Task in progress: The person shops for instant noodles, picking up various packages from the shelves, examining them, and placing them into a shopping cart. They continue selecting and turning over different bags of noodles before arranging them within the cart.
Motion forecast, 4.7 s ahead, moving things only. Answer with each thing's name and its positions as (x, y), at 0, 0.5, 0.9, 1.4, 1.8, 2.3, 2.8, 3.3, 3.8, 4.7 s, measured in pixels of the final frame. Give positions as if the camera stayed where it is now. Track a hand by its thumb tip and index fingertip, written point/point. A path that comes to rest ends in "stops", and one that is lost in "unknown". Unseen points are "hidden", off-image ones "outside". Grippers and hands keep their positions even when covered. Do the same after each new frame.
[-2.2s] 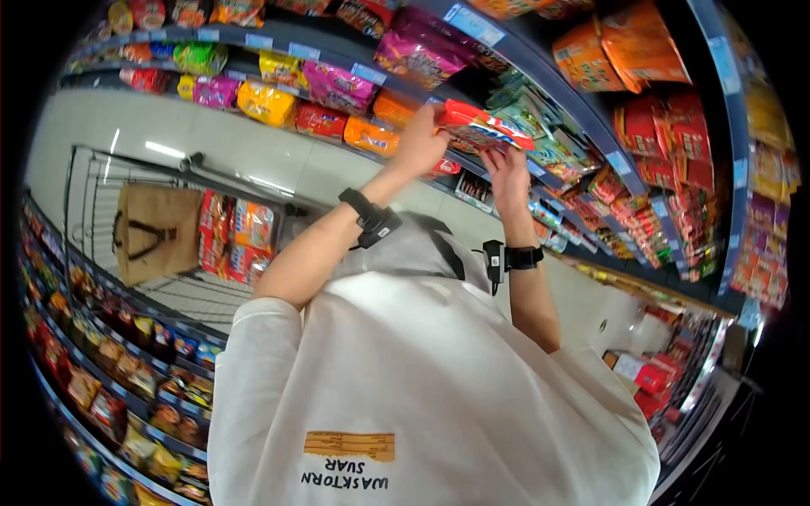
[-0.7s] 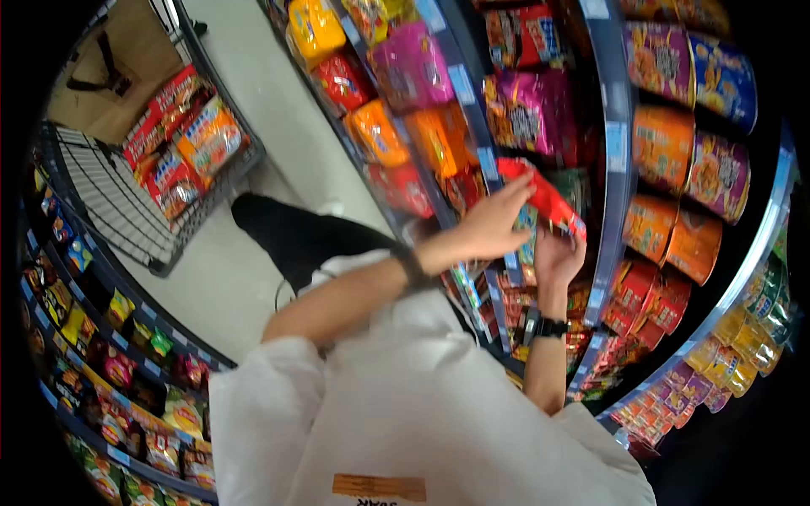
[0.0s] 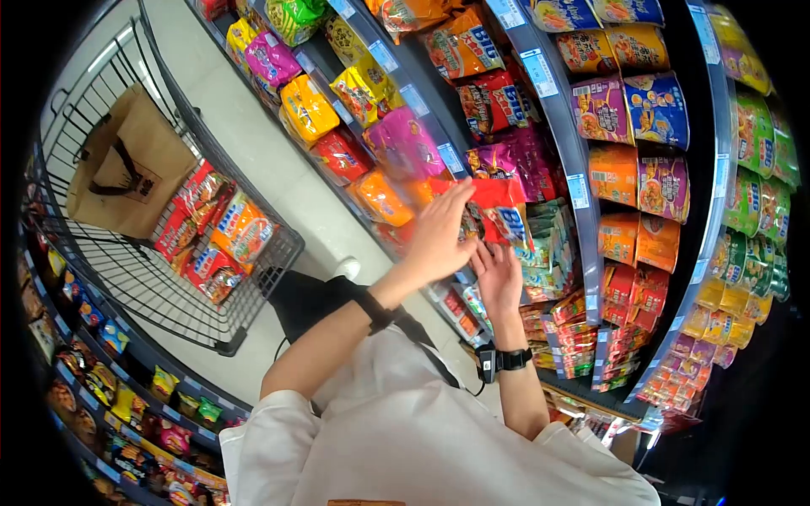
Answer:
red Big instant noodle packet: (491, 213) (492, 121) (486, 107) (486, 111) (479, 114) (488, 114) stops
orange Big instant noodle packet: (242, 229) (242, 229) (242, 229) (242, 229) (242, 229) (242, 229) (242, 229) (236, 228) (225, 234) (460, 194)
left hand: (472, 236)/(470, 186) (474, 132)/(468, 86) (478, 105)/(467, 77) (479, 118)/(474, 95) (472, 113)/(466, 91) (321, 185)/(323, 190) (221, 272)/(227, 274) (242, 246)/(235, 244) (220, 260)/(208, 257) (434, 208)/(422, 174)
right hand: (512, 250)/(500, 241) (510, 151)/(503, 143) (505, 124)/(496, 124) (490, 123)/(494, 128) (476, 144)/(478, 137) (359, 152)/(344, 149) (250, 238)/(245, 239) (245, 230)/(247, 219) (235, 238)/(240, 225) (478, 239)/(473, 205)

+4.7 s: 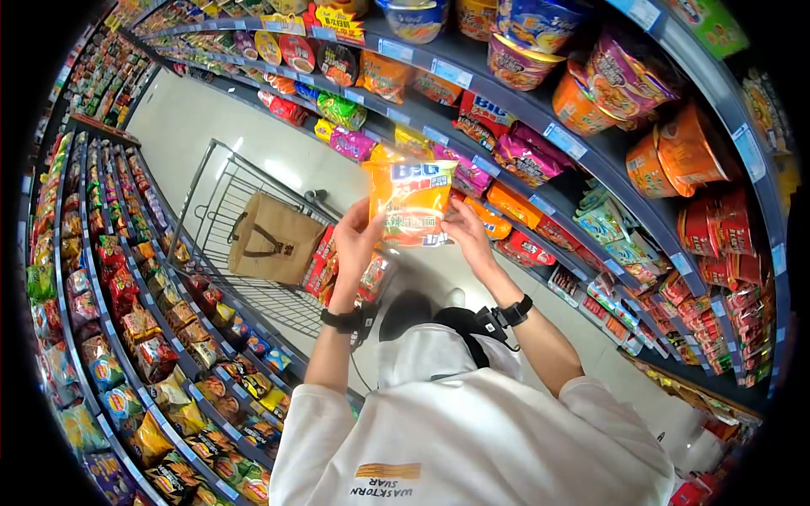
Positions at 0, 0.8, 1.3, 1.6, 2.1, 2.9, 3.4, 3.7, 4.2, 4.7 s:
orange Big instant noodle packet: (410, 199) (410, 134) (422, 93) (431, 88) (432, 91) (426, 85) (429, 88) stops
left hand: (382, 215)/(374, 198) (376, 139)/(370, 124) (404, 95)/(393, 85) (415, 96)/(407, 84) (426, 104)/(413, 92) (429, 97)/(426, 94) (437, 97)/(434, 80) (429, 100)/(424, 90) (350, 179)/(350, 174) (346, 290)/(349, 291)
right hand: (443, 225)/(445, 201) (416, 161)/(427, 143) (424, 110)/(438, 101) (429, 104)/(445, 96) (429, 113)/(448, 100) (430, 102)/(438, 90) (435, 102)/(443, 91) (429, 112)/(438, 99) (360, 168)/(356, 163) (343, 265)/(347, 263)

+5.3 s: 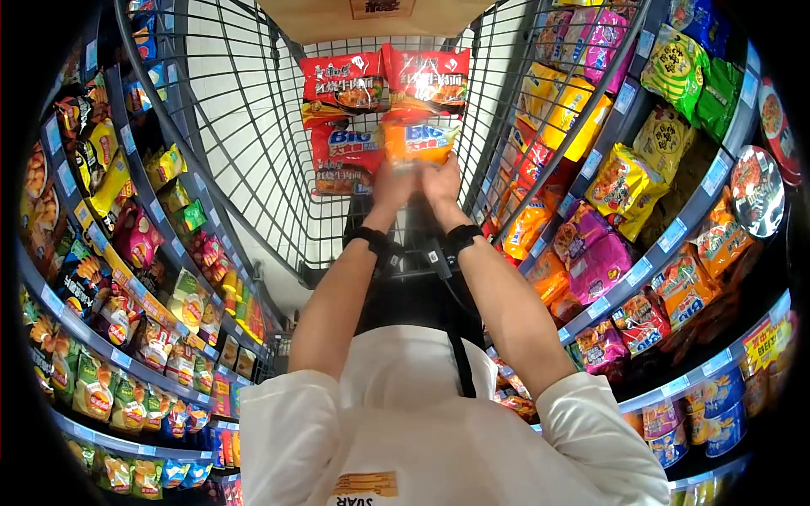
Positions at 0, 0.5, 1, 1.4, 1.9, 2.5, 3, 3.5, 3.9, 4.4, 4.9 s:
orange Big instant noodle packet: (419, 142) (423, 161) (426, 149) (459, 294) (527, 396) (575, 400) (619, 377) (676, 333) (672, 288) (675, 295) (676, 301)
left hand: (417, 171)/(406, 160) (423, 187)/(406, 177) (412, 166)/(396, 150) (424, 311)/(420, 277) (518, 420)/(524, 395) (576, 421)/(582, 394) (625, 391)/(646, 376) (688, 335)/(702, 330) (685, 290)/(697, 279) (686, 296)/(698, 283) (681, 307)/(705, 291)
right hand: (426, 160)/(440, 157) (434, 179)/(429, 182) (434, 213)/(432, 202) (485, 326)/(502, 292) (521, 402)/(527, 381) (565, 414)/(566, 391) (597, 382)/(607, 370) (657, 339)/(655, 333) (651, 301)/(645, 294) (657, 311)/(651, 302) (654, 319)/(656, 307)

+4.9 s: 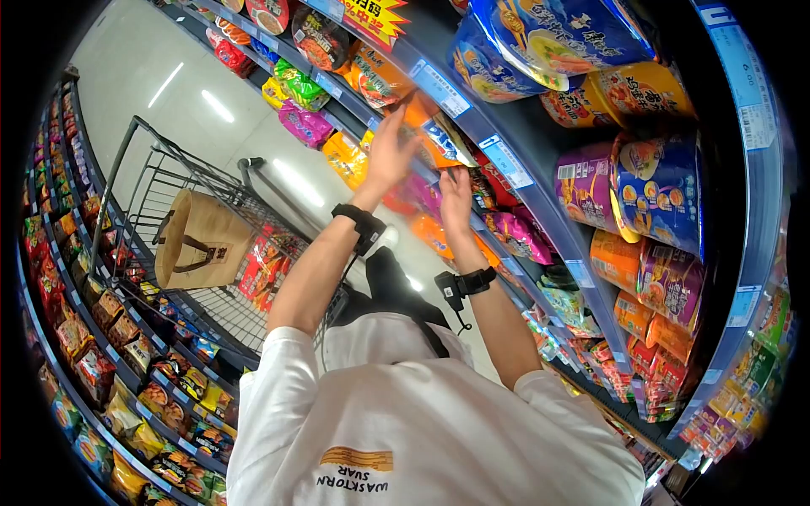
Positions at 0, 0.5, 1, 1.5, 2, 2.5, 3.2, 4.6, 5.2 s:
red Big instant noodle packet: (280, 305) (280, 305) (280, 305) (280, 305) (280, 305) (282, 302) (276, 299) (470, 261) (478, 220)
left hand: (420, 139)/(401, 106) (391, 170)/(389, 168) (302, 282)/(303, 278) (298, 347)/(298, 346) (280, 329)/(279, 326) (287, 311)/(292, 309) (273, 314)/(266, 316) (452, 266)/(460, 245) (454, 211)/(462, 190)
right hand: (443, 174)/(450, 161) (430, 192)/(443, 178) (357, 262)/(353, 255) (316, 305)/(311, 301) (299, 308)/(301, 301) (294, 307)/(299, 302) (291, 309)/(300, 305) (474, 279)/(489, 260) (494, 242)/(508, 226)

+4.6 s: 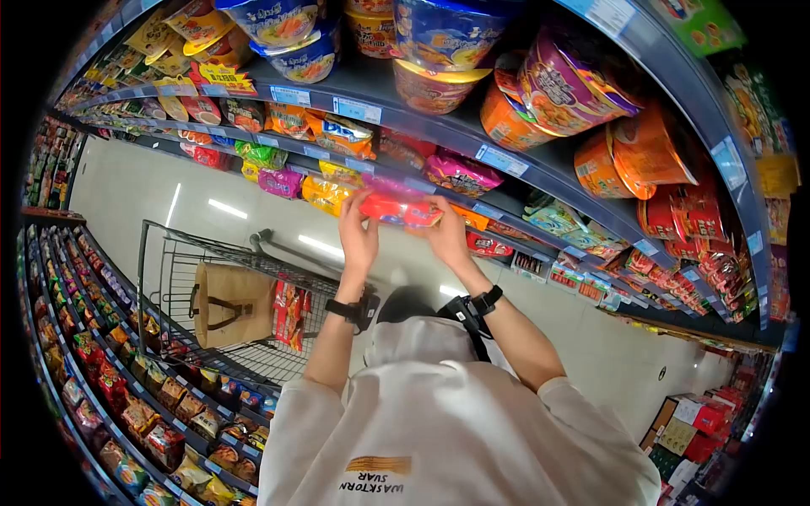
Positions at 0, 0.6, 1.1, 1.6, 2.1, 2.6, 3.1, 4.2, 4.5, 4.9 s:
red Big instant noodle packet: (399, 207) (396, 174) (400, 159) (404, 151) (407, 145) (409, 142) (412, 141) (406, 145) stops
left hand: (379, 217)/(372, 194) (374, 177)/(369, 157) (382, 158)/(376, 145) (385, 153)/(370, 152) (394, 150)/(382, 148) (405, 152)/(384, 148) (406, 151)/(384, 144) (406, 181)/(397, 177) (395, 209)/(396, 209) (374, 318)/(377, 329)
right hand: (419, 225)/(425, 202) (422, 185)/(425, 165) (425, 172)/(431, 158) (427, 175)/(438, 164) (419, 178)/(420, 159) (420, 177)/(421, 155) (423, 176)/(423, 153) (436, 208)/(435, 193) (447, 225)/(445, 215) (425, 285)/(420, 277)

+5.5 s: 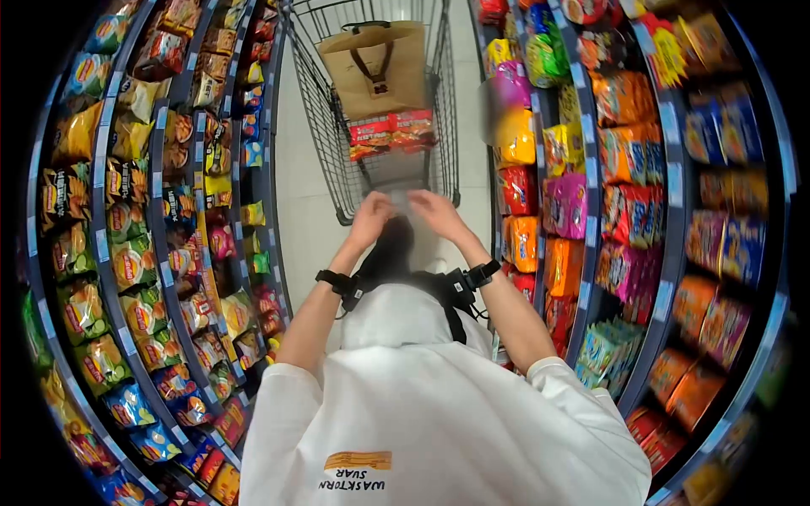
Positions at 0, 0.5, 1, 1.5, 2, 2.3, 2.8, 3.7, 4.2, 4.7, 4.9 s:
red braised beef noodle packet: (411, 130) (411, 130) (411, 128) (402, 152) (446, 132) (517, 245) (556, 353) (611, 315) hidden hidden hidden
left hand: (389, 203)/(390, 209) (387, 153)/(388, 154) (406, 133)/(392, 130) (391, 152)/(387, 159) (427, 132)/(426, 130) (506, 246)/(514, 226) (550, 358)/(564, 345) (615, 318)/(619, 308) (623, 314)/(624, 310) (632, 321)/(636, 309) (633, 318)/(631, 311)
right hand: (412, 206)/(410, 194) (416, 143)/(416, 142) (418, 125)/(427, 121) (414, 138)/(420, 139) (464, 152)/(485, 138) (516, 280)/(537, 276) (556, 375)/(570, 370) (619, 339)/(624, 337) (627, 337)/(633, 336) (624, 324)/(631, 318) (632, 325)/(634, 323)

